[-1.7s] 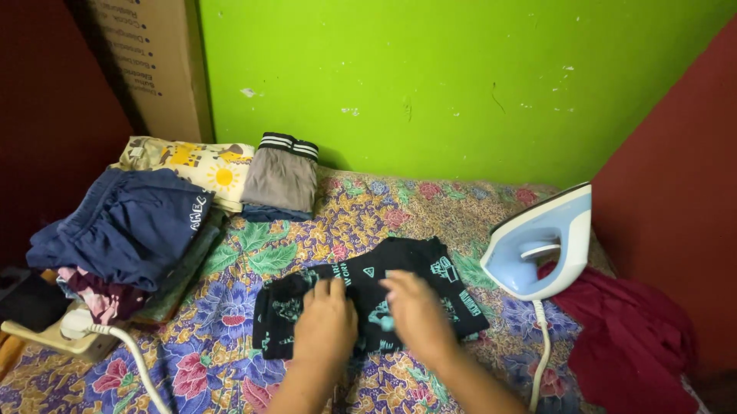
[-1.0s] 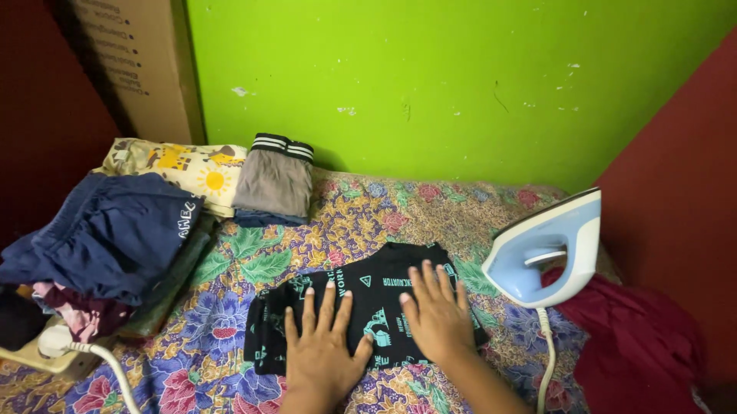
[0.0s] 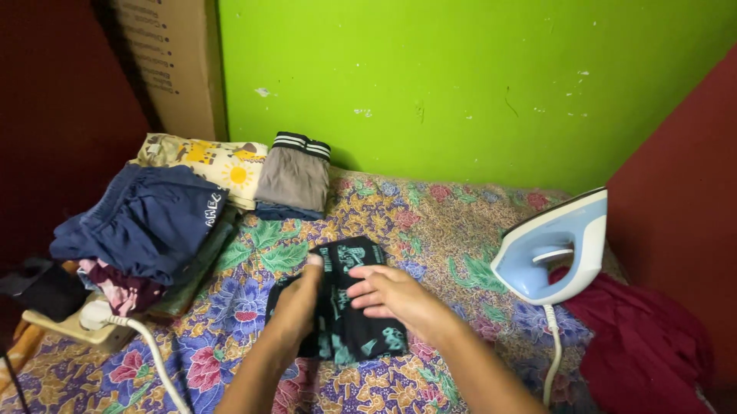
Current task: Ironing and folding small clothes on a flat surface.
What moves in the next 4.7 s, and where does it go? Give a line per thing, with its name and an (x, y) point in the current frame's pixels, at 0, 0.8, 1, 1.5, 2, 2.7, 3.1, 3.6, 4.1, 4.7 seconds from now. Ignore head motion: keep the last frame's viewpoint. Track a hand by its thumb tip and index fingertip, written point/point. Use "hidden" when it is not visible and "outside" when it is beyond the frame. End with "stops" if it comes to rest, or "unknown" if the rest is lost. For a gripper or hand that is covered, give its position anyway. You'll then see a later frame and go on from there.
black shorts with teal print: (343, 301) (333, 303) (333, 303) (348, 290) (363, 305) (366, 297) (358, 304) (303, 265) (166, 209) (176, 229)
left hand: (313, 262)/(320, 281) (324, 311)/(313, 273) (323, 309)/(309, 275) (322, 268)/(322, 297) (295, 279)/(338, 289) (335, 288)/(332, 275) (326, 275)/(308, 290) (264, 247)/(249, 245) (88, 172)/(42, 163) (142, 208)/(100, 176)
right hand: (369, 277)/(355, 275) (344, 311)/(344, 277) (351, 294)/(364, 260) (362, 263)/(360, 248) (416, 319)/(396, 318) (409, 274)/(409, 257) (394, 282)/(429, 260) (337, 246)/(354, 209) (199, 199)/(210, 165) (201, 228)/(195, 198)

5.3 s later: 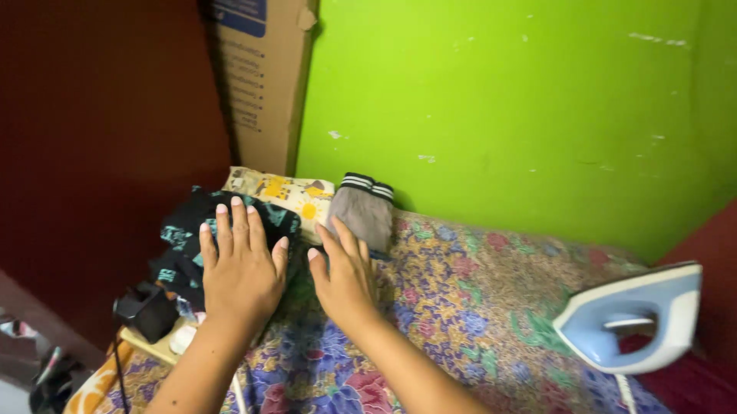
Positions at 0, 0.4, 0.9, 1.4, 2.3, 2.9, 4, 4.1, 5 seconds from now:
maroon T-shirt: (689, 380) (689, 380) (689, 380) outside outside (481, 349) (481, 349) (481, 349) (458, 335)
blue and white iron: (631, 322) (631, 322) (631, 322) (631, 322) (631, 322) (656, 325) (727, 347) (730, 349) outside
left hand: (284, 244)/(248, 210) (392, 272)/(359, 228) (568, 342)/(537, 286) (643, 404)/(608, 341) (598, 390)/(565, 331) (456, 331)/(433, 300) (460, 383)/(445, 332) (462, 384)/(446, 330) (393, 326)/(384, 300)
right hand: (314, 256)/(319, 227) (430, 279)/(434, 252) (663, 344)/(666, 341) outside (713, 400)/(715, 394) (611, 343)/(659, 340) (735, 349)/(732, 359) (731, 350)/outside (548, 326)/(538, 325)

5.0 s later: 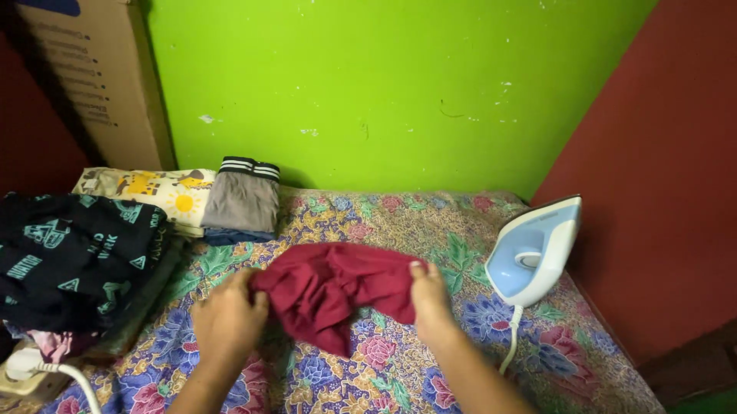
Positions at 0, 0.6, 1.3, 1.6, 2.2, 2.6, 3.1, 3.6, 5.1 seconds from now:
maroon T-shirt: (334, 290) (328, 300) (339, 256) (332, 298) (349, 170) (339, 276) (347, 290) (349, 311) (370, 320)
left hand: (263, 294)/(253, 272) (298, 307)/(278, 318) (233, 212)/(248, 216) (278, 257)/(286, 269) (265, 154)/(257, 165) (265, 312)/(254, 324) (266, 339)/(248, 343) (267, 301)/(239, 290) (311, 299)/(304, 277)
right hand: (412, 263)/(409, 265) (399, 280)/(398, 279) (470, 214)/(456, 210) (432, 240)/(421, 250) (502, 163)/(495, 146) (455, 285)/(456, 293) (453, 324)/(468, 318) (421, 286)/(431, 276) (432, 225)/(431, 233)

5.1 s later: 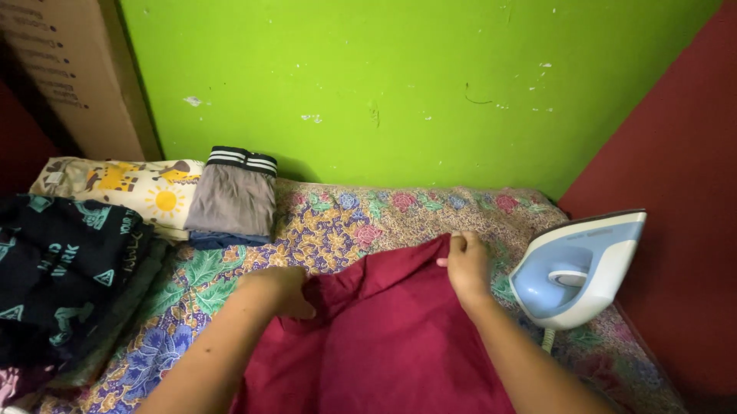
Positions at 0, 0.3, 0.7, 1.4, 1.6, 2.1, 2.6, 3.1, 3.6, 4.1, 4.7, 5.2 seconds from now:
maroon T-shirt: (380, 339) (369, 324) (366, 309) (370, 300) (359, 301) (364, 303) (358, 307) (364, 311) (375, 307) (371, 306) (365, 306) (372, 306)
left hand: (315, 316)/(307, 288) (286, 239)/(280, 232) (271, 201)/(271, 201) (339, 243)/(293, 206) (327, 299)/(304, 260) (272, 319)/(244, 318) (243, 333)/(223, 333) (304, 324)/(284, 296) (326, 307)/(296, 284) (335, 302)/(310, 263) (327, 312)/(307, 272) (318, 346)/(296, 307)
right hand: (454, 232)/(452, 239) (441, 240)/(464, 236) (461, 223)/(464, 225) (413, 231)/(435, 197) (386, 298)/(390, 268) (455, 304)/(488, 286) (472, 324)/(495, 313) (463, 310)/(479, 284) (466, 260)/(458, 253) (464, 241)/(472, 239) (436, 289)/(458, 269) (475, 331)/(498, 312)

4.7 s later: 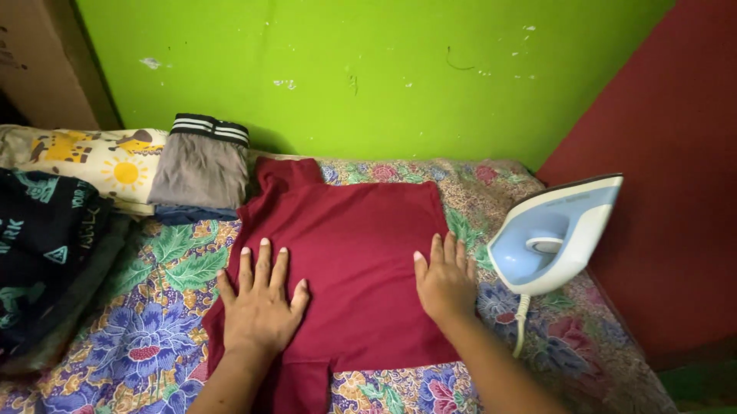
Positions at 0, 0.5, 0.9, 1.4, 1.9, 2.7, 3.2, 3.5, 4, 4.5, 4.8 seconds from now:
blue and white iron: (552, 238) (552, 238) (552, 238) (554, 214) (399, 296) (366, 328) (397, 254) (407, 246) (357, 226) (400, 273) (352, 329)
left hand: (303, 286)/(281, 245) (294, 321)/(270, 281) (280, 335)/(248, 294) (282, 339)/(250, 296) (281, 341)/(248, 299) (227, 348)/(202, 307) (241, 340)/(223, 294) (255, 339)/(226, 292) (258, 338)/(226, 291) (254, 341)/(221, 294) (225, 346)/(202, 313)
right hand: (416, 259)/(439, 238) (456, 299)/(478, 279) (483, 312)/(506, 306) (533, 255)/(550, 243) (410, 280)/(409, 254) (374, 316)/(372, 295) (401, 236)/(405, 219) (403, 228)/(411, 216) (358, 208)/(363, 193) (403, 259)/(396, 248) (358, 310)/(357, 291)

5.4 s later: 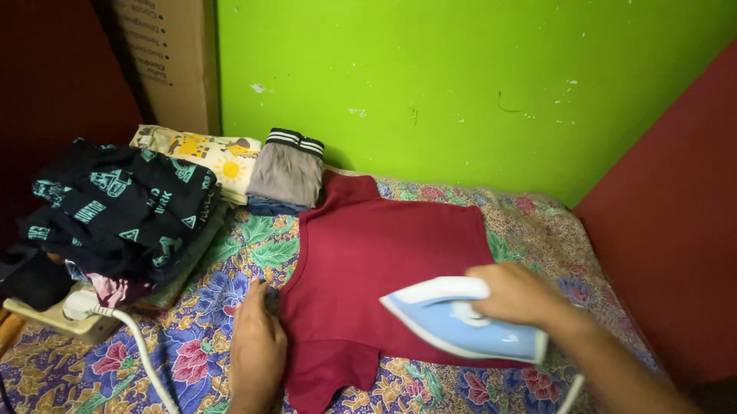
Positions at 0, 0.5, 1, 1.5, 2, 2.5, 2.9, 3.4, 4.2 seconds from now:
blue and white iron: (464, 320) (372, 308) (470, 283) (394, 246) (495, 280) (538, 303) (550, 253) (587, 268) (591, 262)
left hand: (269, 314)/(265, 282) (255, 314)/(240, 282) (278, 305)/(273, 283) (276, 310)/(274, 285) (277, 311)/(275, 286) (278, 308)/(276, 287) (276, 307)/(275, 283) (274, 305)/(274, 283) (278, 320)/(314, 291)
right hand: (477, 305)/(474, 297) (376, 292)/(376, 278) (476, 269)/(479, 259) (383, 222)/(403, 218) (484, 252)/(495, 266) (524, 272)/(542, 272) (559, 253)/(561, 240) (582, 293)/(614, 284) (532, 336)/(502, 314)

